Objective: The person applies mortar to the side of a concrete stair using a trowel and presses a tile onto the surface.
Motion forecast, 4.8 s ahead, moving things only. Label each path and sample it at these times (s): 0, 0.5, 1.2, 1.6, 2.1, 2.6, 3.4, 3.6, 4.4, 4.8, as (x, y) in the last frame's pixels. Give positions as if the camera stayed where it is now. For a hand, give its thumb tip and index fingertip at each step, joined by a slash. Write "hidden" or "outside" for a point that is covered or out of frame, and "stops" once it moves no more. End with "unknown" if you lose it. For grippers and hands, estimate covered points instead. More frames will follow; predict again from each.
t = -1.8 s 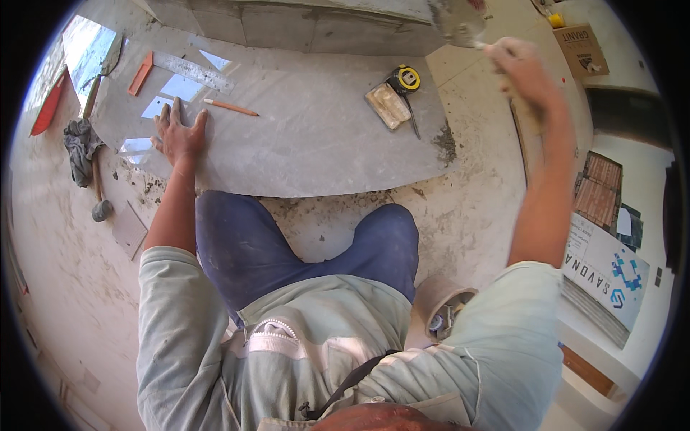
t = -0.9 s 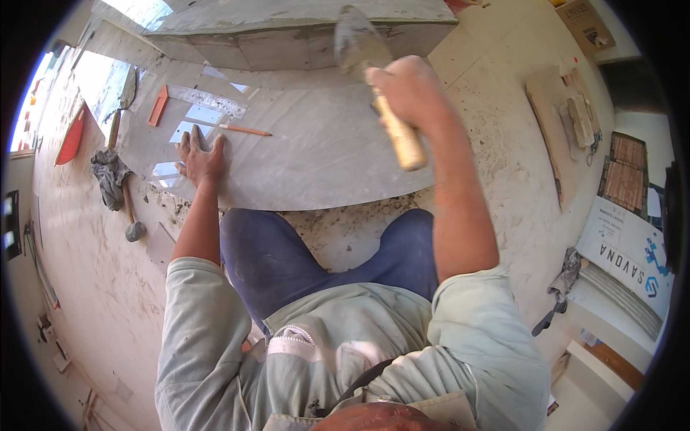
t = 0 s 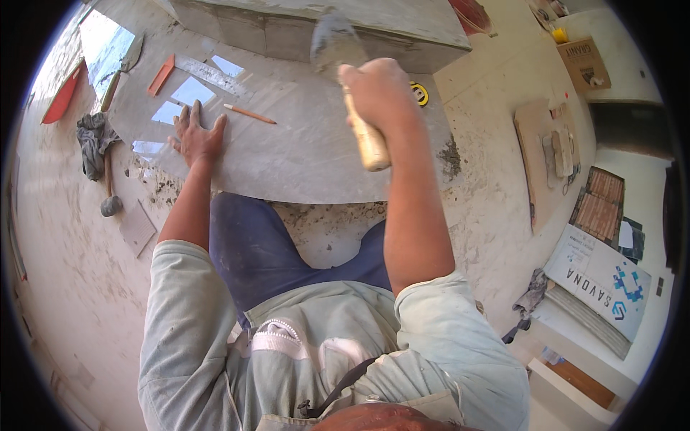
wooden-handled mortar trowel: (348, 82) (497, 72) outside (499, 51) (441, 296) (447, 249) (452, 102) (419, 82) (408, 76) (410, 80)
left hand: (222, 118)/(196, 102) (226, 117)/(199, 101) (229, 113)/(201, 98) (231, 114)/(202, 99) (229, 115)/(202, 99) (265, 198)/(242, 177) (273, 254)/(260, 229) (275, 253)/(264, 226) unknown
right hand: (347, 71)/(358, 93) (500, 91)/(511, 90) (423, 7)/outside (510, 52)/(514, 49) (437, 296)/(439, 301) (440, 258)/(437, 258) (459, 98)/(446, 102) (427, 81)/(412, 83) (413, 71)/(402, 73) (415, 79)/(404, 82)

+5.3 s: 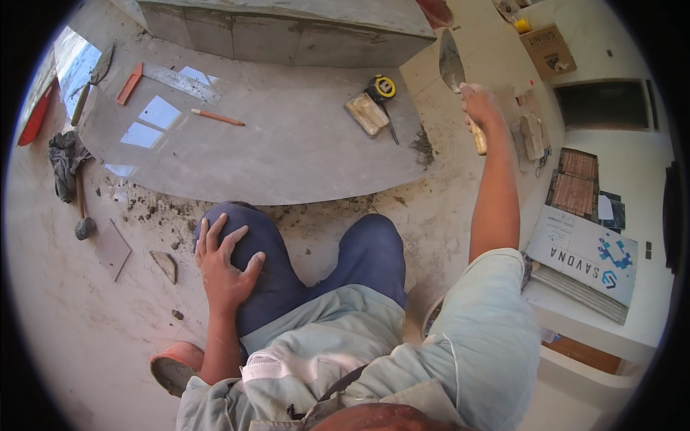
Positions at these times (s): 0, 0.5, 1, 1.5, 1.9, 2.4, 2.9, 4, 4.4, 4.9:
wooden-handled mortar trowel: (459, 88) (443, 84) (436, 77) (499, 23) (474, 8) (460, 10) (525, 140) (502, 311) (558, 132) (500, 31)
right hand: (463, 84)/(463, 99) (446, 80)/(447, 94) (442, 78)/(443, 87) (513, 33)/(516, 33) (489, 10)/(489, 12) (478, 18)/(485, 18) (539, 155)/(542, 148) (501, 319)/(508, 318) (552, 143)/(560, 139) (501, 29)/(509, 28)

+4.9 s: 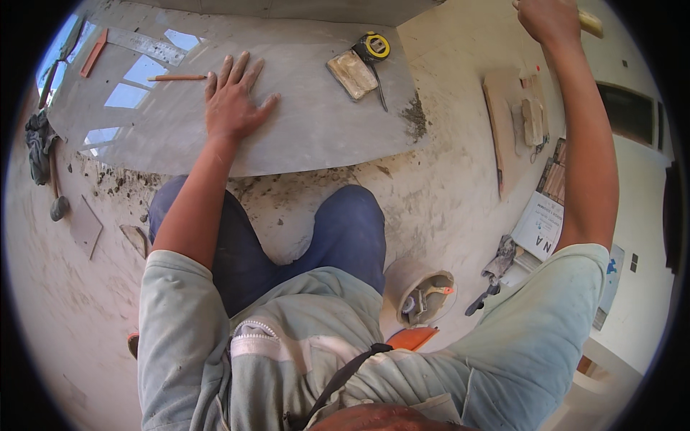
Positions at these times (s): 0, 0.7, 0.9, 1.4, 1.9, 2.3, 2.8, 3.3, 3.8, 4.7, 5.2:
wooden-handled mortar trowel: (523, 5) outside outside outside outside outside outside outside outside outside outside
right hand: (524, 4)/(534, 5) outside outside outside outside outside outside (507, 9)/(515, 16) outside/(506, 1) outside outside/(445, 12)

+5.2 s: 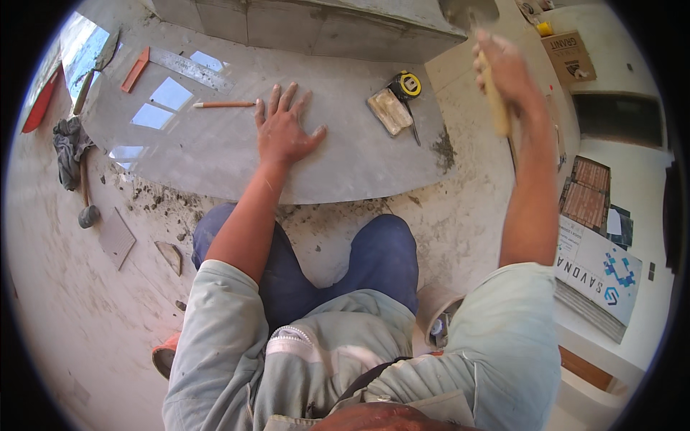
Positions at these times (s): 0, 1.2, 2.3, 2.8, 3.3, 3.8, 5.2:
wooden-handled mortar trowel: (478, 38) (410, 73) (492, 22) outside outside outside (342, 31)
right hand: (471, 39)/(469, 53) (410, 57)/(397, 72) (499, 40)/(513, 35) outside outside outside (329, 62)/(360, 57)

